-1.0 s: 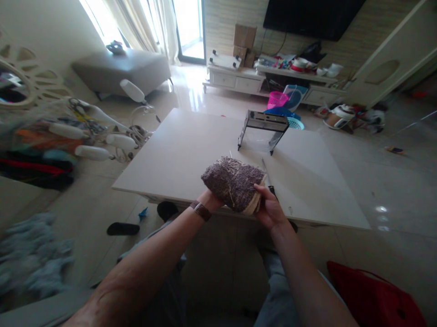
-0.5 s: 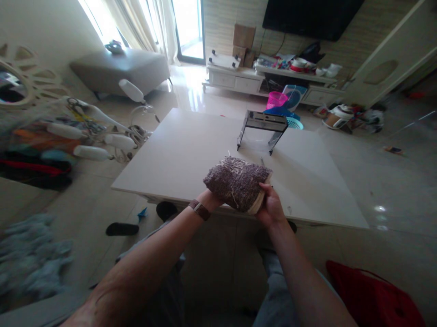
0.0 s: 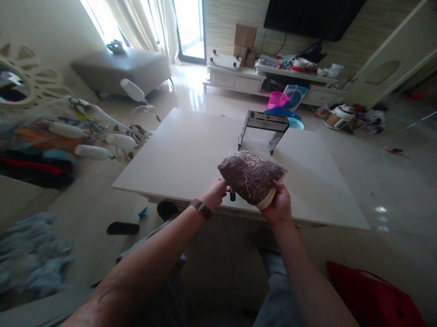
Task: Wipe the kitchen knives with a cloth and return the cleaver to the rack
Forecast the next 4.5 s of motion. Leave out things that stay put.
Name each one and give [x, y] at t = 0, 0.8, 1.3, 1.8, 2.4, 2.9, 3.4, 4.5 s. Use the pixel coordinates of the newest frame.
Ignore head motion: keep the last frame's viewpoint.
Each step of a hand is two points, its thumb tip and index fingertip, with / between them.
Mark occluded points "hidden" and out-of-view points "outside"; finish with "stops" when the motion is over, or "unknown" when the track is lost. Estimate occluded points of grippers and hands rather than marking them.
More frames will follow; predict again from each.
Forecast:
purple-brown cloth with beige edging: [252, 178] [272, 180] [274, 174] [277, 181] [282, 179] [278, 182] [288, 178] hidden
steel cleaver with black handle: [233, 192] [233, 150] [253, 157] [263, 156] [267, 159] [272, 161] [265, 155] [266, 160]
left hand: [236, 179]/[234, 180] [226, 171]/[218, 167] [239, 176]/[231, 173] [243, 178]/[235, 173] [242, 179]/[235, 174] [245, 184]/[241, 179] [239, 178]/[234, 171] [241, 181]/[237, 175]
right hand: [271, 180]/[265, 172] [280, 178]/[287, 172] [280, 175]/[281, 170] [288, 174]/[283, 170] [300, 174]/[288, 167] [275, 175]/[278, 168] [309, 175]/[300, 163] unknown

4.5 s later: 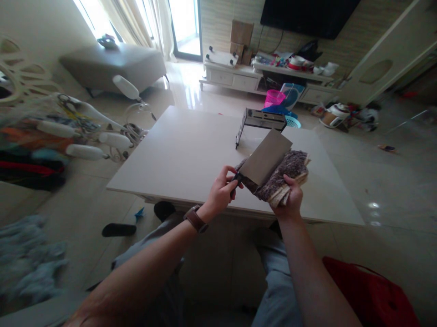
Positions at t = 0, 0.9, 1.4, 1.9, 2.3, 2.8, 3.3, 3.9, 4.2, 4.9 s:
purple-brown cloth with beige edging: hidden [276, 178] [271, 180] [278, 179] [283, 178] [276, 179] [296, 179] [279, 179] [296, 178] [281, 179]
steel cleaver with black handle: [264, 159] [264, 159] [264, 159] [267, 165] [264, 161] [265, 159] [267, 172] [266, 161] [266, 170] [266, 164]

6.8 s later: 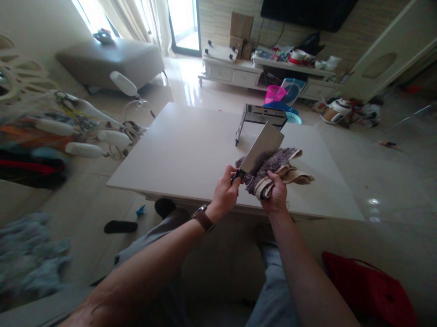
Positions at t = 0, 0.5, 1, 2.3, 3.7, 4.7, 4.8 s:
purple-brown cloth with beige edging: [273, 172] [274, 172] [284, 169] [283, 169] [298, 168] [298, 173] [298, 173]
steel cleaver with black handle: [261, 151] [263, 151] [260, 153] [267, 156] [260, 153] [264, 171] [261, 172]
left hand: [241, 177]/[239, 175] [241, 176]/[238, 174] [237, 174]/[232, 170] [241, 180]/[240, 178] [231, 170]/[228, 166] [238, 181]/[236, 177] [234, 179]/[233, 176]
right hand: [268, 170]/[270, 169] [262, 170]/[271, 165] [275, 167]/[281, 164] [271, 168]/[279, 162] [292, 165]/[298, 163] [285, 167]/[296, 165] [286, 167]/[297, 164]

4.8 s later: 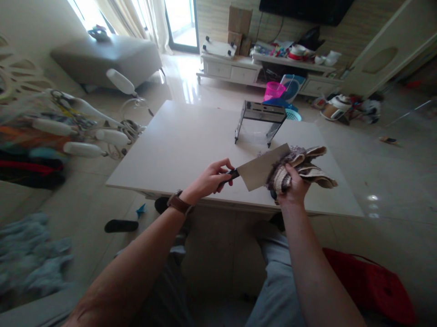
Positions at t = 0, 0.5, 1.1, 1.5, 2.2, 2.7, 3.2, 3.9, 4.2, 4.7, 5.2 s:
purple-brown cloth with beige edging: [299, 169] [305, 166] [308, 167] [293, 167] [290, 169] [298, 169] [268, 171] [276, 169] [277, 168] [276, 170] [292, 171]
steel cleaver with black handle: [262, 168] [260, 167] [260, 163] [264, 155] [268, 159] [265, 169] [259, 152] [255, 148] [253, 150] [261, 154] [257, 152]
left hand: [235, 176]/[233, 173] [230, 175]/[229, 170] [230, 174]/[229, 169] [239, 173]/[235, 171] [246, 178]/[243, 177] [239, 180]/[239, 176] [241, 176]/[238, 173] [232, 169]/[228, 165] [233, 170]/[230, 166] [241, 176]/[239, 173] [233, 171]/[230, 166]
right hand: [287, 163]/[298, 160] [293, 162]/[306, 158] [298, 161]/[308, 159] [283, 162]/[292, 159] [279, 164]/[290, 161] [288, 163]/[299, 161] [257, 168]/[264, 164] [268, 164]/[274, 160] [269, 163]/[275, 160] [263, 166]/[272, 162] [279, 164]/[290, 163]

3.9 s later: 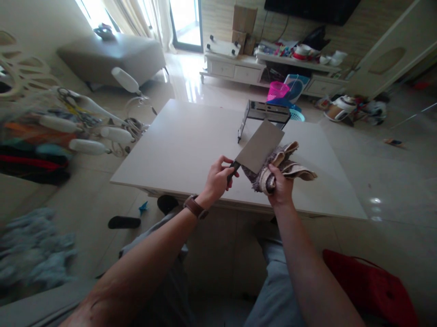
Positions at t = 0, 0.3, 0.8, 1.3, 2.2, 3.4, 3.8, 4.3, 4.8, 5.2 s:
purple-brown cloth with beige edging: [279, 169] [280, 168] [279, 171] [295, 171] [281, 170] [304, 173] [283, 173] [298, 175] [308, 173] [311, 172]
steel cleaver with black handle: [258, 148] [256, 150] [264, 154] [260, 152] [265, 156] [265, 173] [266, 162] [267, 172] [265, 175] [259, 151]
left hand: [234, 168]/[231, 164] [235, 170]/[232, 166] [243, 175]/[241, 173] [236, 170]/[233, 166] [242, 175]/[239, 173] [238, 179]/[238, 176] [244, 178]/[243, 176] [244, 181]/[242, 177] [240, 176]/[237, 194] [238, 165]/[233, 178]
right hand: [271, 164]/[277, 161] [272, 164]/[278, 160] [266, 166]/[274, 162] [282, 165]/[292, 164] [273, 165]/[279, 161] [295, 167]/[302, 164] [275, 168]/[283, 165] [288, 167]/[298, 165] [300, 167]/[312, 166] [308, 167]/[318, 166]

